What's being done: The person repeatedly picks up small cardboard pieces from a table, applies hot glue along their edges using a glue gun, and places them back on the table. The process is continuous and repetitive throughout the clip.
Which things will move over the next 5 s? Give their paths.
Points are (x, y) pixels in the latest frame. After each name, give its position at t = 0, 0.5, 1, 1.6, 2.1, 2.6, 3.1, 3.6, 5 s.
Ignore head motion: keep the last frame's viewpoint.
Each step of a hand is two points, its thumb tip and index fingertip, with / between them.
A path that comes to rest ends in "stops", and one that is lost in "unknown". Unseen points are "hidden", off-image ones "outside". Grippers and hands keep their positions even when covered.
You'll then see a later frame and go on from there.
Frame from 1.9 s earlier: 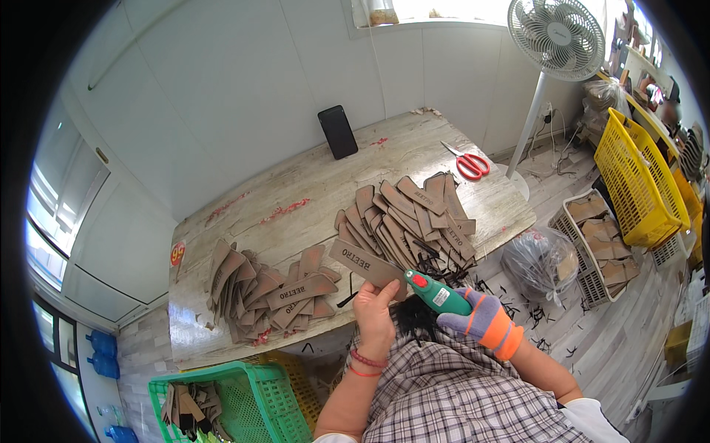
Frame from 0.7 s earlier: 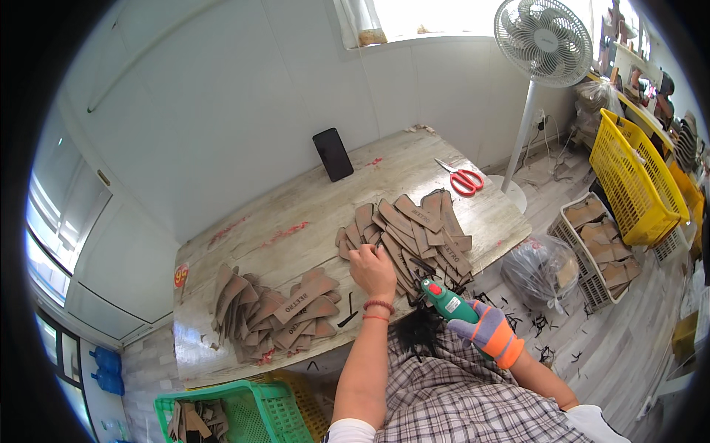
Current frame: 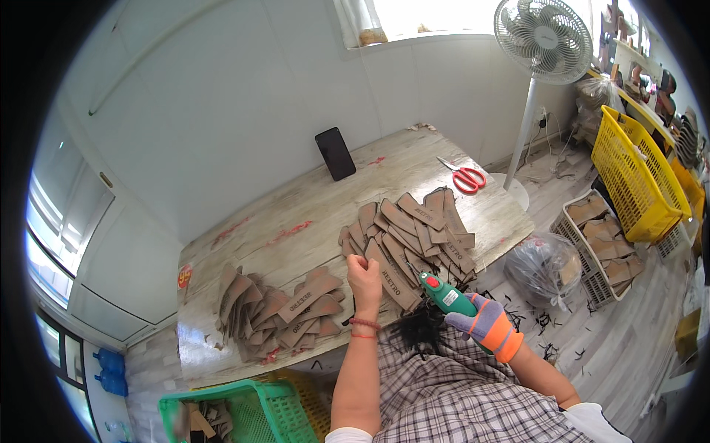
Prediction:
green handheld electric tool: (447, 295) (451, 292) (455, 289) (460, 290) (457, 300) (457, 310) (454, 316) (456, 302) (448, 308)
brown printed cardboard piece: (392, 277) (408, 276) (423, 277) (420, 299) (396, 291) (386, 295) (393, 303) (336, 275) (341, 288)
left hand: (371, 259)/(366, 264) (392, 264)/(389, 262) (409, 269)/(409, 266) (410, 283)/(411, 281) (392, 284)/(392, 280) (385, 292)/(383, 290) (394, 303)/(391, 299) (319, 269)/(318, 267) (362, 291)/(361, 290)
right hand: (449, 318)/(456, 307) (451, 315)/(459, 304) (455, 313)/(462, 300) (460, 316)/(466, 300) (459, 327)/(464, 304) (463, 338)/(464, 308) (462, 345)/(464, 312) (459, 330)/(462, 307) (450, 334)/(456, 316)

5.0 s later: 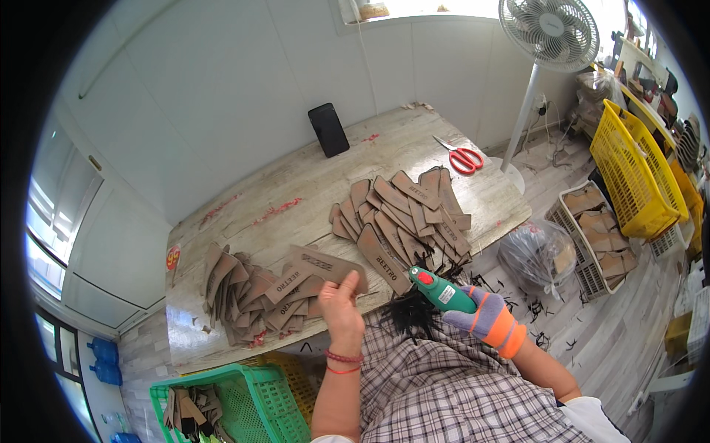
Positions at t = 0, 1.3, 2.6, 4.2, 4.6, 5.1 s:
green handheld electric tool: (442, 291) (447, 275) (451, 285) (446, 292) (446, 299) (444, 292)
brown printed cardboard piece: (330, 268) (287, 272) stops
brown printed cardboard piece: (383, 261) (409, 263) (383, 269) (393, 269) (363, 267) (357, 269)
left hand: (352, 272)/(351, 271) (397, 255)/(398, 254) (378, 265)/(380, 265) (386, 294)/(388, 286) (398, 280)/(394, 271) (378, 277)/(372, 271)
right hand: (444, 319)/(450, 300) (446, 301)/(453, 287) (454, 314)/(458, 291) (449, 319)/(456, 298) (447, 326)/(454, 306) (447, 319)/(455, 300)

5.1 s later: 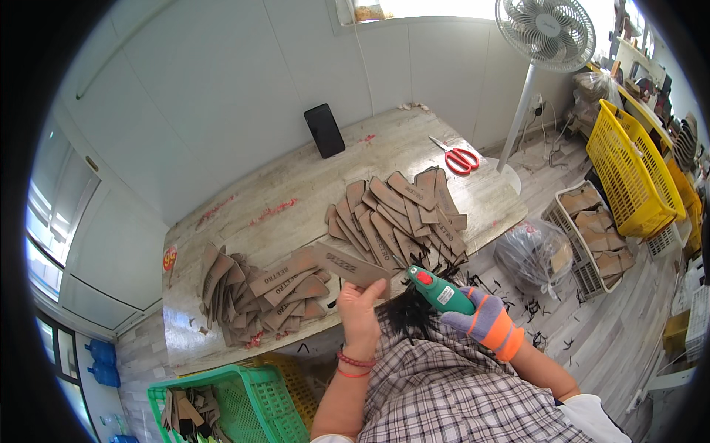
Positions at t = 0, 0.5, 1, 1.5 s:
brown printed cardboard piece: (353, 269) (283, 273) stops
left hand: (374, 277)/(368, 271) (367, 230)/(358, 236) (378, 228)/(368, 230) (365, 236)/(355, 237)

